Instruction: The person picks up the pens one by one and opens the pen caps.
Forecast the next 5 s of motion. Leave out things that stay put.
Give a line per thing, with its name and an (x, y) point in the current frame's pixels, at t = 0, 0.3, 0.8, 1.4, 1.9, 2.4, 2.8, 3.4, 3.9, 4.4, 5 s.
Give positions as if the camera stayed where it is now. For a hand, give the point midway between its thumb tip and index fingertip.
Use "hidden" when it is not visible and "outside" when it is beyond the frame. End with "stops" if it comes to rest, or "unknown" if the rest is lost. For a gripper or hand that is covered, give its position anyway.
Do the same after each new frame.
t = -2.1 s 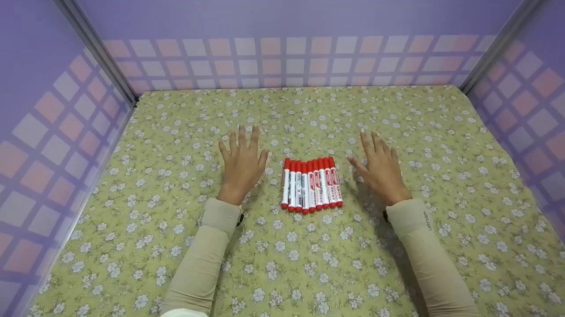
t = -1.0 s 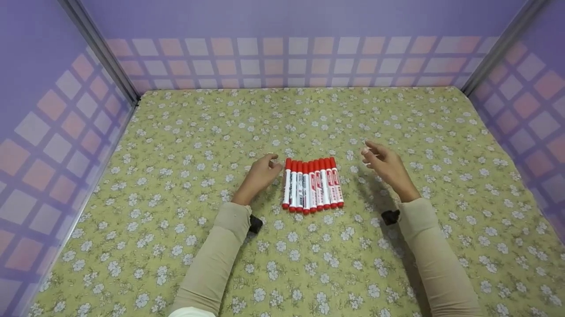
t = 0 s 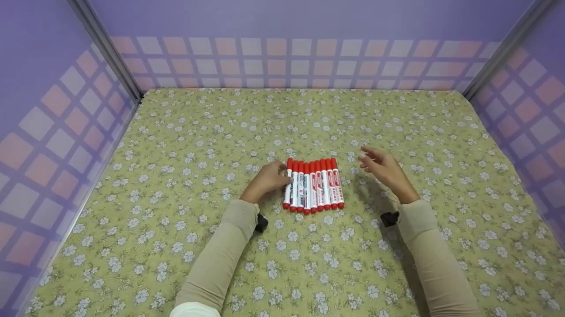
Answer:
white marker with red end: (288, 188) (288, 187) (285, 187) (283, 186) (280, 181) (282, 166) (292, 160) (298, 159) (300, 162) stops
red marker cap: (290, 164) (290, 164) (289, 163) (289, 163) (289, 159) (297, 155) (308, 153) (319, 158) (324, 162) (326, 165) (324, 168)
left hand: (286, 170) (286, 171) (286, 171) (285, 172) (285, 167) (290, 158) (298, 154) (309, 156) (314, 160) stops
right hand: (356, 148) (356, 148) (355, 149) (354, 151) (351, 150) (349, 150) (343, 149) (330, 153) (318, 157) (314, 164) (314, 165)

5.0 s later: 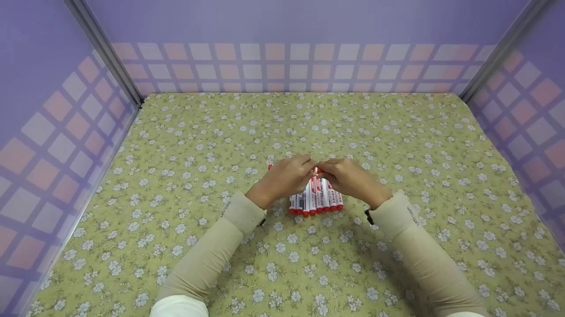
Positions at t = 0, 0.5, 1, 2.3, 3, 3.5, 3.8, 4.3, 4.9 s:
white marker with red end: (300, 168) (300, 169) (302, 174) (293, 170) (260, 163) (234, 158) (218, 157) (200, 161) (194, 169)
left hand: (314, 165) (312, 167) (312, 174) (295, 167) (265, 160) (239, 155) (222, 157) (202, 161) (196, 165)

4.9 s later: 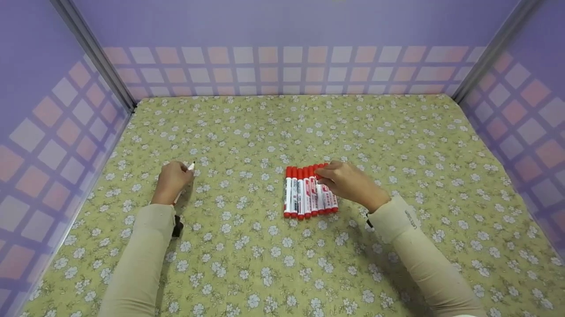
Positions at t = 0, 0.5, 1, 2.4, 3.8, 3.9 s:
white marker with red end: (187, 173) (184, 185) stops
red marker cap: (319, 176) (319, 176) (321, 174) (373, 149) (410, 162) (411, 164)
left hand: (190, 170) (188, 170) (186, 164) (238, 166) (279, 185) (279, 186)
right hand: (314, 176) (314, 176) (315, 172) (367, 147) (402, 162) (403, 164)

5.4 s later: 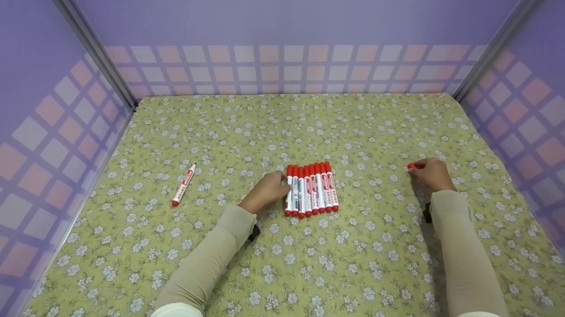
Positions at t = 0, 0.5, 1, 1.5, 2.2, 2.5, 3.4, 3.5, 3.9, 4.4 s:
white marker with black print: (289, 194) (288, 193) (284, 193) (282, 192) (278, 189) (272, 182) (281, 166) (282, 167) (287, 168) (291, 170)
red marker cap: (290, 171) (289, 170) (289, 171) (289, 171) (288, 170) (287, 166) (302, 164) (305, 163) (309, 165) (313, 167)
left hand: (286, 179) (287, 179) (287, 181) (284, 181) (281, 178) (278, 172) (290, 163) (292, 163) (297, 164) (301, 165)
right hand: (406, 165) (406, 164) (407, 160) (405, 161) (403, 156) (401, 154) (373, 147) (367, 148) (339, 154) (316, 166)

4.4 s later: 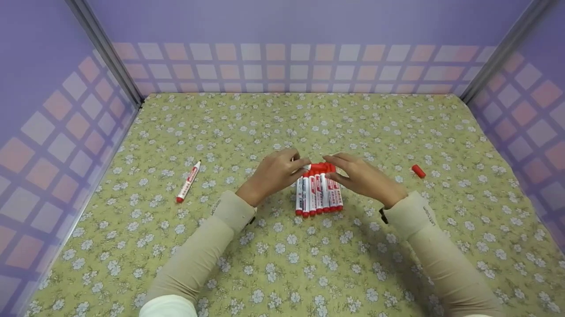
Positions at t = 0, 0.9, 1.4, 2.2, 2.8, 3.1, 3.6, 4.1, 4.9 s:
white marker with black print: (297, 169) (301, 172) (302, 175) (300, 177) (298, 177) (296, 178) (287, 175) (269, 165) (223, 158)
left hand: (306, 164) (312, 169) (310, 172) (310, 172) (308, 172) (305, 172) (294, 170) (273, 160) (231, 149)
right hand: (322, 165) (314, 173) (313, 174) (312, 174) (309, 172) (312, 172) (314, 171) (316, 173) (317, 175)

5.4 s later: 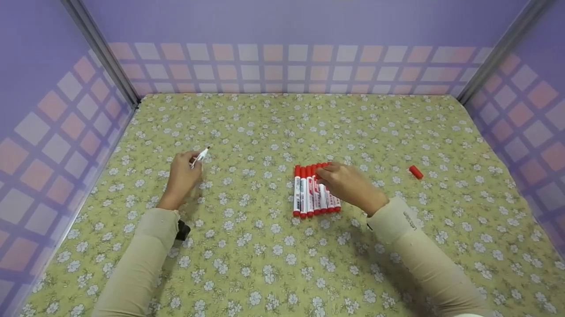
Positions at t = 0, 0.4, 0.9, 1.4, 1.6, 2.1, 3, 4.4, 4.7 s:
white marker with black print: (196, 161) (185, 167) (181, 174) (180, 175) (181, 175) (181, 174) (177, 185) stops
red marker cap: (318, 177) (317, 178) (317, 178) (318, 178) (319, 179) (325, 175) (362, 161) (411, 161) (417, 162)
left hand: (198, 154) (185, 161) (181, 167) (181, 170) (180, 169) (183, 163) (220, 155) (290, 173) (294, 174)
right hand: (314, 176) (313, 176) (313, 177) (314, 178) (314, 179) (321, 174) (354, 160) (407, 158) (412, 160)

